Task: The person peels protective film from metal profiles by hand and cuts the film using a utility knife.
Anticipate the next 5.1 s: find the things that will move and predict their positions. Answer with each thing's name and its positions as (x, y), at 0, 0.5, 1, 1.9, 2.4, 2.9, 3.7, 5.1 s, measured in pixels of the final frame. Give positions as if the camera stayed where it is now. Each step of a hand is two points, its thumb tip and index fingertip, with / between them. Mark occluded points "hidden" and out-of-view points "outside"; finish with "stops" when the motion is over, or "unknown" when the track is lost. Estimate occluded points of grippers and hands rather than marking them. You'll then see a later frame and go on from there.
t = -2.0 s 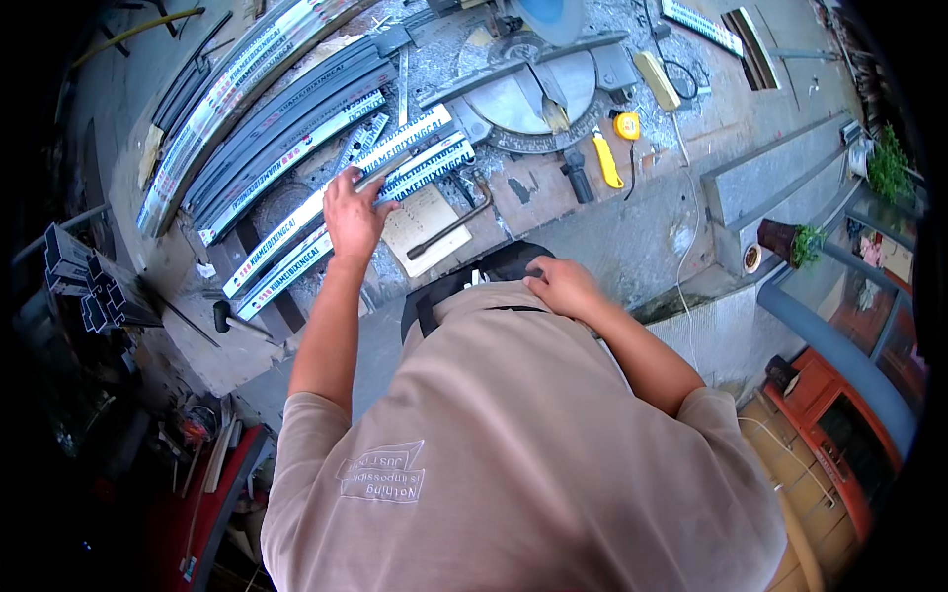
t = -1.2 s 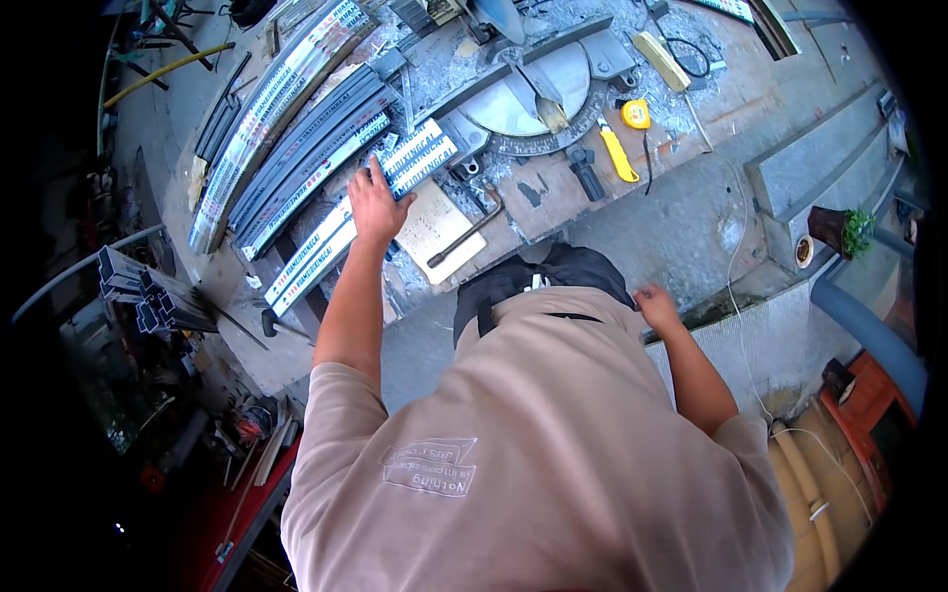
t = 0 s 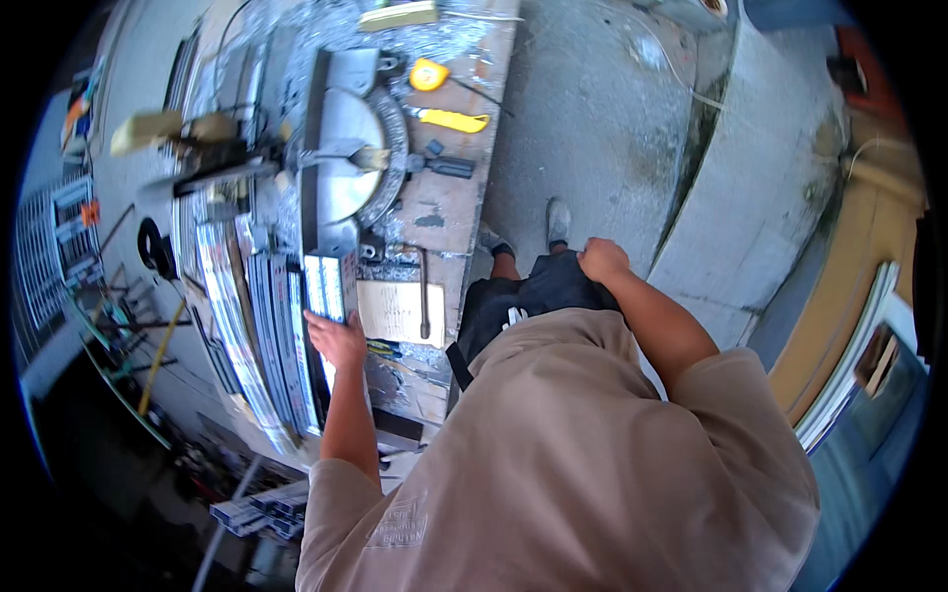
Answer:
long curved metal profile with white printed film: (315, 334) (305, 362) (307, 356) (312, 345) (330, 382) stops
long curved metal profile with white printed film: (333, 334) (324, 361) (338, 382) (334, 345) (346, 379) stops
short gray metal profile: hidden hidden hidden (663, 148) (642, 195) (516, 253) (530, 263) (556, 277)
strip of white printed protective film: hidden hidden hidden (654, 154) (627, 215) (513, 272) (533, 284) (589, 291)
left hand: (353, 315)/(302, 314) (327, 339)/(279, 333) (330, 358)/(282, 351) (340, 328)/(285, 323) (576, 253)/(543, 194) (494, 276)/(480, 242) (510, 303)/(493, 254) (622, 369)/(582, 287)
right hand: (581, 257)/(591, 253) (562, 238)/(567, 238) (445, 194)/(464, 175) (685, 209)/(697, 179) (688, 276)/(720, 260) (649, 274)/(658, 258) (668, 255)/(677, 237) (625, 248)/(628, 244)

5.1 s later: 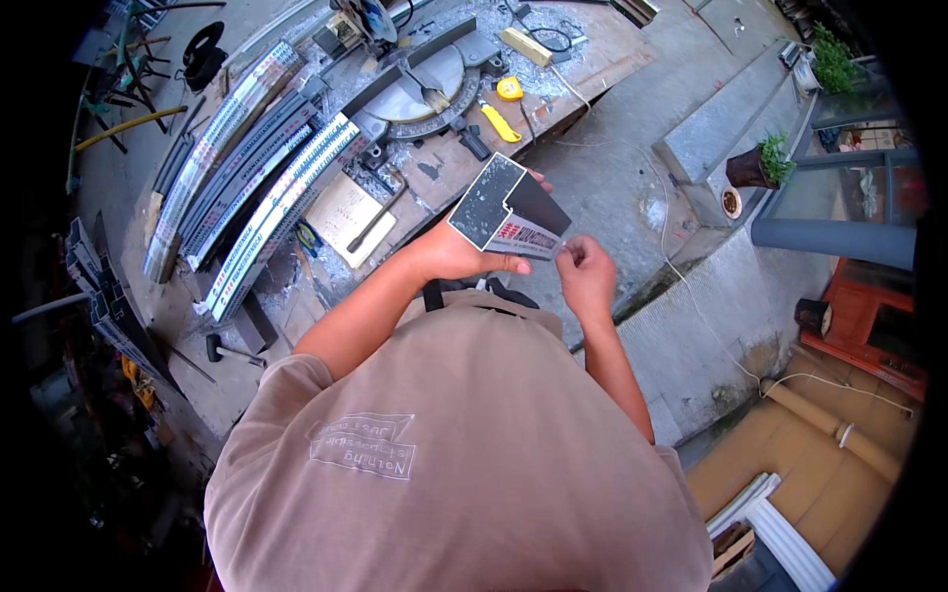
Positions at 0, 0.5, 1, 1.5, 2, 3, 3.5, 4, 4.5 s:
short gray metal profile: (511, 210) (425, 184) (408, 203) (427, 221) (390, 189) (429, 253) (446, 265) (450, 261) (439, 253)
strip of white printed protective film: (526, 237) (431, 199) (423, 220) (447, 235) (397, 198) (429, 260) (491, 283) (482, 302) (471, 304)
left hand: (531, 274)/(542, 183) (437, 226)/(422, 141) (424, 241)/(399, 156) (447, 258)/(417, 175) (406, 219)/(404, 201) (457, 278)/(438, 248) (467, 284)/(445, 242) (469, 290)/(432, 225) (462, 292)/(421, 220)
right hand: (561, 249)/(564, 252) (518, 207)/(520, 204) (494, 198)/(502, 199) (497, 209)/(502, 210) (476, 212)/(483, 212) (502, 265)/(510, 259) (486, 286)/(493, 287) (479, 306)/(486, 305) (467, 303)/(474, 303)

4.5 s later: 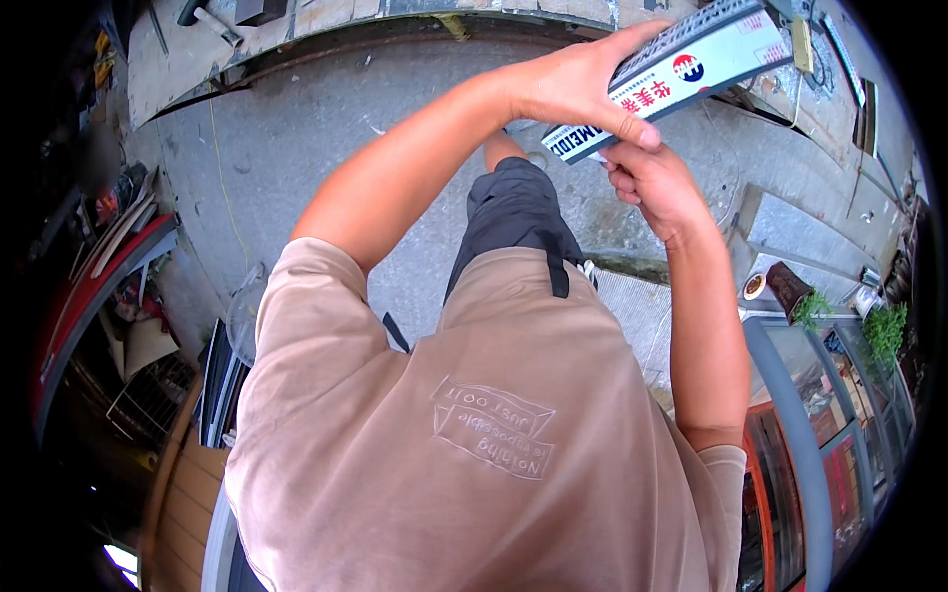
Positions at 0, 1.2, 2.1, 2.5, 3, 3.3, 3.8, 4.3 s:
short gray metal profile: (662, 80) outside outside outside outside outside outside outside
strip of white printed protective film: (600, 155) (706, 238) hidden hidden hidden hidden hidden hidden
left hand: (656, 149)/(665, 30) outside outside unknown
right hand: (599, 150)/(603, 158) (717, 265)/(723, 279) unknown

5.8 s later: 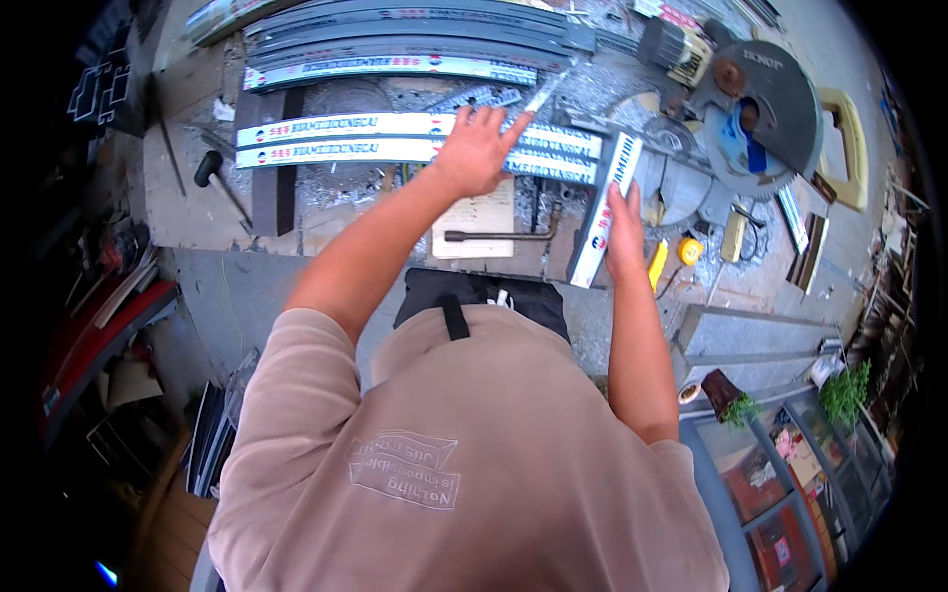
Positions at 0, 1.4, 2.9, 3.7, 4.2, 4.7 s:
long curved metal profile with white printed film: (427, 124) (416, 143) (389, 144) stops
long curved metal profile with white printed film: (424, 149) (416, 170) (395, 171) stops
short gray metal profile: (607, 210) (535, 301) (253, 171) (253, 171) (249, 171) (245, 165)
left hand: (506, 173)/(529, 113) (496, 335)/(508, 247) (245, 197)/(260, 180) (243, 181)/(257, 166) (235, 163)/(257, 157) (252, 169)/(244, 165)
right hand: (614, 186)/(619, 176) (510, 330)/(509, 267) (343, 191)/(314, 138) (327, 190)/(309, 137) (322, 190)/(310, 137) (318, 190)/(310, 139)

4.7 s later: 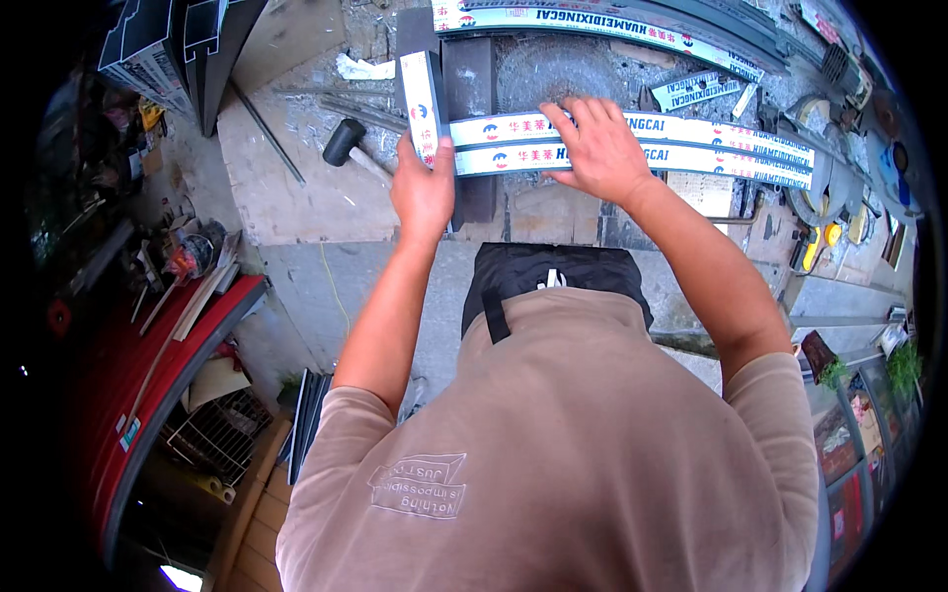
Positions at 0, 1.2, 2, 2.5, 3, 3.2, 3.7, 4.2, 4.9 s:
short gray metal profile: (428, 136) (424, 136) (424, 131) (398, 121) (388, 116) (395, 118) (387, 117) (390, 134) (418, 122)
yellow utility knife: (812, 250) (812, 250) (812, 250) (812, 250) (812, 250) (812, 250) (812, 250) (799, 224) (803, 263)
left hand: (449, 141)/(420, 136) (477, 155)/(416, 149) (481, 146)/(417, 149) (449, 141)/(382, 142) (436, 137)/(371, 139) (443, 139)/(379, 140) (436, 135)/(375, 137) (441, 152)/(376, 157) (474, 140)/(413, 143)
right hand: (552, 169)/(547, 106) (547, 171)/(538, 106) (545, 170)/(536, 107) (525, 171)/(517, 105) (696, 204)/(708, 192) (681, 211)/(691, 202) (727, 223)/(729, 224) (788, 230)/(800, 230) (791, 260)/(796, 266)

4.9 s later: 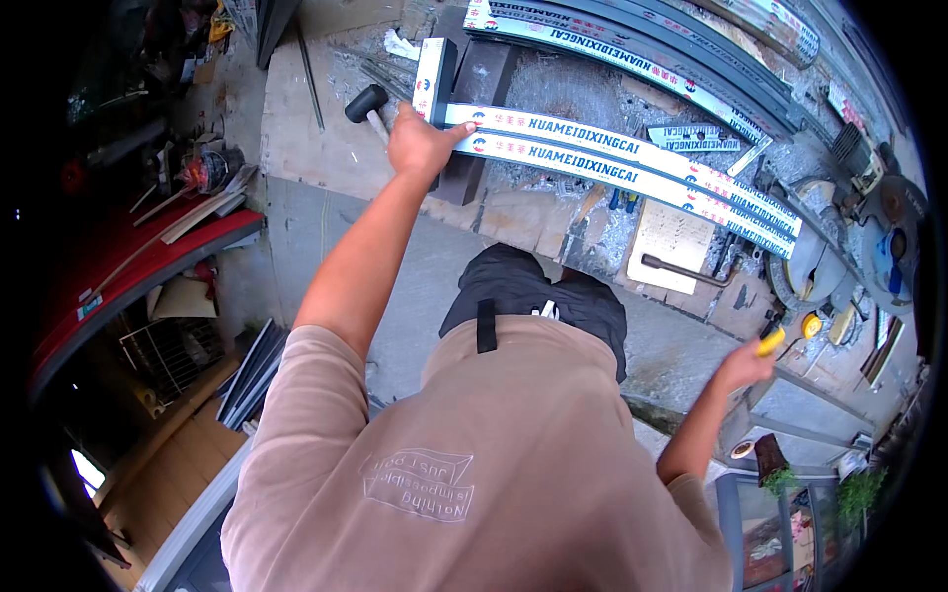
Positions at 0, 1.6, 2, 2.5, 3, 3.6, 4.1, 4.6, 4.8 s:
short gray metal profile: (430, 101) (439, 119) stops
yellow utility knife: (770, 342) (539, 95) (539, 96) (534, 93) (450, 138) (442, 135) (441, 149) (438, 207) (449, 169)
left hand: (472, 130)/(420, 118) (438, 115)/(428, 115) (443, 120)/(435, 119) stops
right hand: (759, 338)/(764, 346) (558, 123)/(570, 100) (558, 124)/(571, 101) (554, 119)/(566, 97) (457, 160)/(476, 172) (447, 156)/(467, 170) (443, 170)/(464, 183) (441, 226)/(460, 231) (450, 195)/(475, 200)

